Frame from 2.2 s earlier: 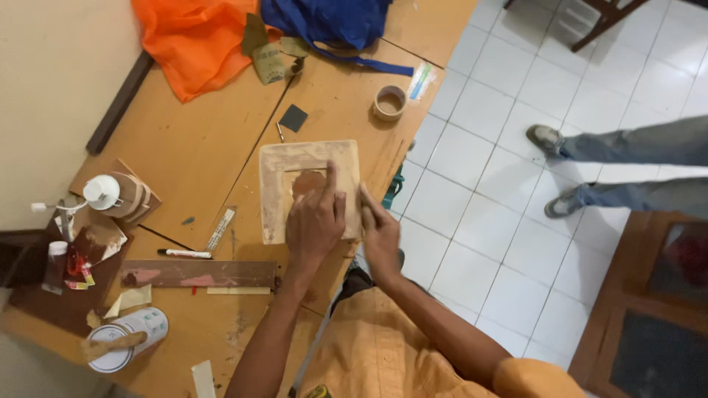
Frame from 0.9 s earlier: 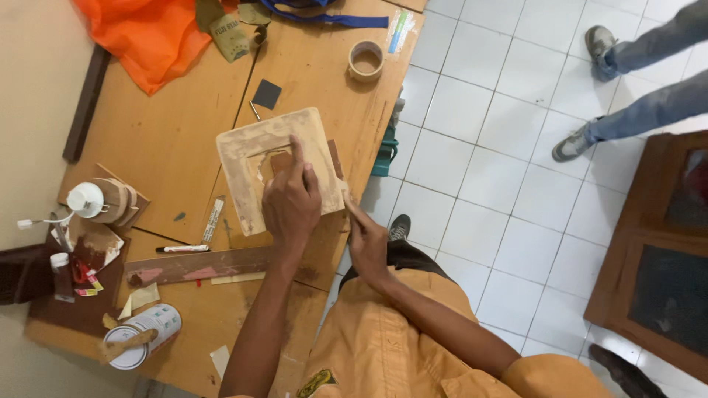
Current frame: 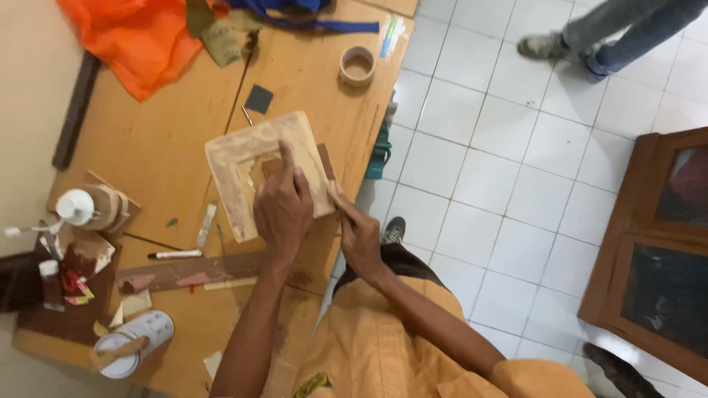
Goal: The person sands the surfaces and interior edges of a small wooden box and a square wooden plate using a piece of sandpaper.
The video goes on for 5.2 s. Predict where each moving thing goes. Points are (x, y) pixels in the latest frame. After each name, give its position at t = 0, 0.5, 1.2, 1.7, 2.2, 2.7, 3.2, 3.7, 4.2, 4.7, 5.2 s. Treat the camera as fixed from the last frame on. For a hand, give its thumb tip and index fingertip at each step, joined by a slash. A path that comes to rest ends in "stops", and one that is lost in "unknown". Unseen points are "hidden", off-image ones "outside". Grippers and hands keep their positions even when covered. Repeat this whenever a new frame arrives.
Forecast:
wooden box with round hole: (271, 177) (271, 181) (270, 179) (266, 181) (256, 169) (258, 167) (257, 170) (254, 169) (254, 171) (254, 166) (258, 162)
small folded sandpaper piece: (332, 191) (335, 197) (336, 190) (305, 116) (362, 126) (336, 162) (327, 155) (338, 157) (333, 181) (328, 167) (335, 172)
left hand: (300, 177)/(285, 145) (298, 176)/(283, 144) (296, 178)/(281, 145) (295, 176)/(279, 143) (286, 185)/(292, 155) (325, 171)/(290, 133) (326, 186)/(296, 144) (324, 185)/(296, 143) (322, 182)/(295, 141) (307, 180)/(296, 141) (302, 178)/(298, 138)
right hand: (343, 210)/(334, 186) (343, 209)/(334, 189) (343, 206)/(336, 182) (308, 118)/(296, 98) (374, 125)/(364, 105) (339, 165)/(332, 142) (334, 171)/(321, 152) (341, 168)/(332, 146) (342, 193)/(332, 171) (334, 179)/(318, 169) (325, 175)/(328, 159)

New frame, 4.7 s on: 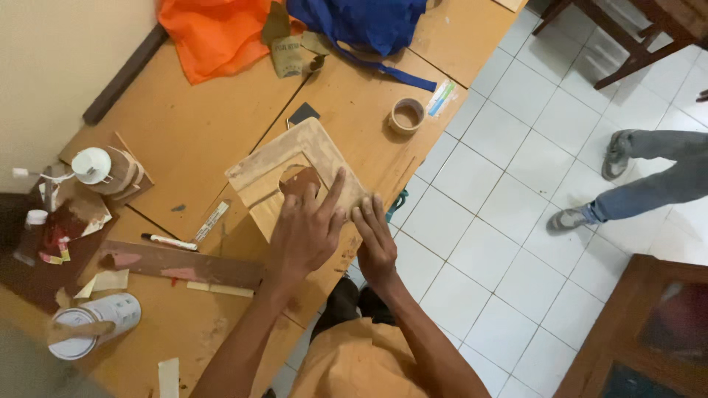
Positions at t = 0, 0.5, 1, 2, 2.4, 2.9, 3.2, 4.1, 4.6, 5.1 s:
wooden box with round hole: (298, 186) (302, 183) (303, 184) (300, 185) (300, 185) (299, 186) (298, 188) (291, 197) stops
small folded sandpaper piece: (366, 207) (371, 213) (367, 217) (368, 219) (374, 213) (375, 212) (375, 230) (347, 246) (347, 169) (342, 159)
left hand: (345, 214)/(346, 174) (340, 211)/(347, 171) (338, 212)/(345, 174) (338, 217)/(342, 177) (337, 218)/(342, 177) (337, 218)/(342, 180) (335, 221)/(341, 179) (313, 236)/(333, 204) (324, 220)/(326, 176) (319, 222)/(327, 175)
right hand: (369, 220)/(356, 206) (361, 213)/(369, 199) (353, 221)/(351, 230) (367, 214)/(358, 225) (367, 213)/(358, 225) (368, 212)/(361, 220) (367, 231)/(359, 235) (344, 252)/(342, 235) (344, 186)/(340, 177) (328, 187)/(345, 158)

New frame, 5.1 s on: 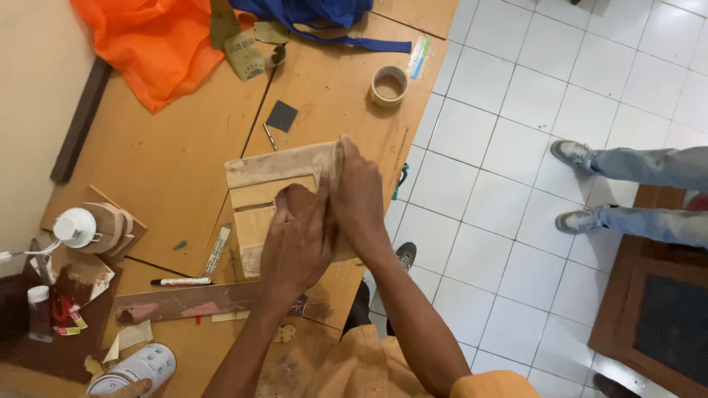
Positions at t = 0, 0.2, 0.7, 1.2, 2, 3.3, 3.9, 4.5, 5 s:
wooden box with round hole: (292, 207) (291, 210) (294, 206) (301, 204) (298, 203) (279, 215) (275, 225) (270, 229) (274, 233)
small folded sandpaper piece: (341, 149) (351, 216) (357, 227) (368, 280) (367, 235) (360, 233) (359, 256) (368, 233) (344, 237)
left hand: (335, 224)/(330, 171) (336, 222)/(331, 167) (338, 217)/(331, 170) (335, 213)/(331, 170) (338, 209)/(331, 162) (317, 212)/(297, 169) (312, 222)/(300, 177) (326, 275)/(321, 221) (307, 259)/(316, 215)
right hand: (333, 184)/(343, 147) (349, 231)/(350, 188) (351, 231)/(354, 195) (379, 291)/(366, 257) (365, 260)/(367, 236) (364, 245)/(362, 217) (362, 256)/(355, 235) (364, 242)/(358, 217) (337, 258)/(340, 239)

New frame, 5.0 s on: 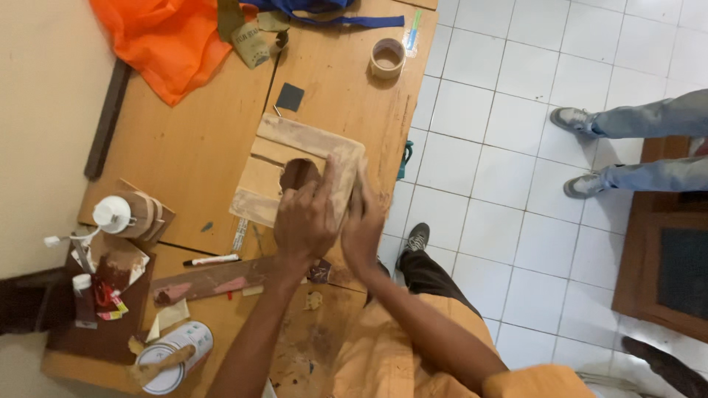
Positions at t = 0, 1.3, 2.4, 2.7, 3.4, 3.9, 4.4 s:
small folded sandpaper piece: (360, 182) (353, 271) (363, 213) (336, 140) (338, 142) (382, 189) (359, 174)
left hand: (329, 199)/(333, 157) (343, 182)/(325, 138) (336, 186)/(313, 138) (339, 182)/(315, 136) (339, 178)/(315, 132) (337, 179)/(312, 133) (343, 184)/(319, 134)
right hand: (355, 202)/(356, 185) (359, 274)/(350, 242) (365, 225)/(360, 194) (345, 167)/(342, 136) (344, 163)/(339, 131) (379, 207)/(369, 180) (363, 204)/(355, 175)

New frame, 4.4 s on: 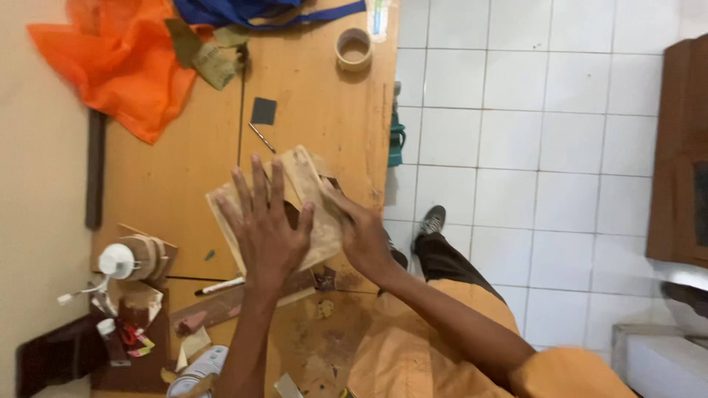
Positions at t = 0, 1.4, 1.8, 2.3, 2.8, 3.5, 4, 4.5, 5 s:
small folded sandpaper piece: (329, 193) (343, 224) (307, 166) (331, 228) (332, 238) (352, 239) (341, 209) (366, 208) (367, 178)
left hand: (316, 205)/(280, 158) (305, 205)/(264, 161) (306, 202)/(267, 160) (299, 202)/(264, 159) (294, 202)/(264, 160) (294, 197)/(271, 160) (340, 254)/(318, 211) (351, 226)/(310, 193) (354, 226)/(310, 195)
right hand: (339, 223)/(324, 195) (351, 241)/(335, 205) (325, 203)/(313, 160) (344, 233)/(325, 232) (343, 234)/(327, 238) (363, 247)/(350, 238) (361, 223)/(342, 203) (367, 222)/(349, 210) (370, 200)/(354, 189)

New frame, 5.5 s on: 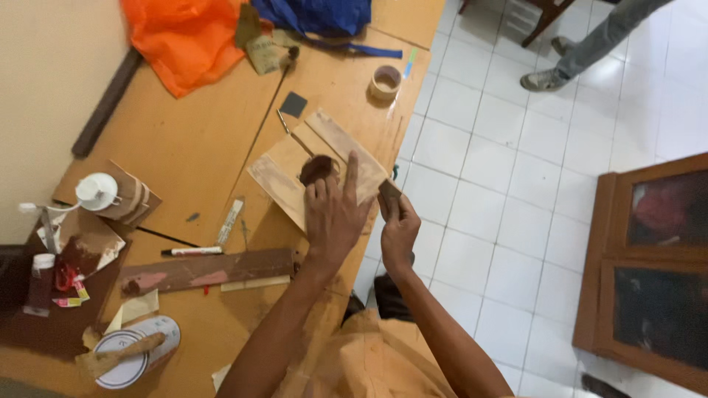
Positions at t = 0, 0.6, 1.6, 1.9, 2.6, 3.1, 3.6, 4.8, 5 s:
wooden box with round hole: (317, 174) (318, 163) (317, 168) (319, 165) (334, 159) (326, 149) (322, 145) (321, 138) (321, 139)
small folded sandpaper piece: (388, 192) (389, 177) (376, 202) (373, 198) (340, 128) (334, 122) (325, 115) (334, 119) (332, 119)
left hand: (377, 197)/(352, 156) (377, 191)/(352, 151) (376, 187)/(352, 150) (369, 180)/(346, 145) (319, 128)/(308, 115) (314, 104)/(306, 118) (316, 105)/(309, 113) (319, 114)/(312, 122) (320, 120)/(311, 124)
right hand: (395, 200)/(391, 183) (389, 183)/(386, 163) (381, 194)/(381, 175) (378, 197)/(375, 179) (350, 131)/(340, 114) (342, 132)/(330, 121) (337, 122)/(323, 109) (338, 129)/(330, 112) (340, 134)/(334, 114)

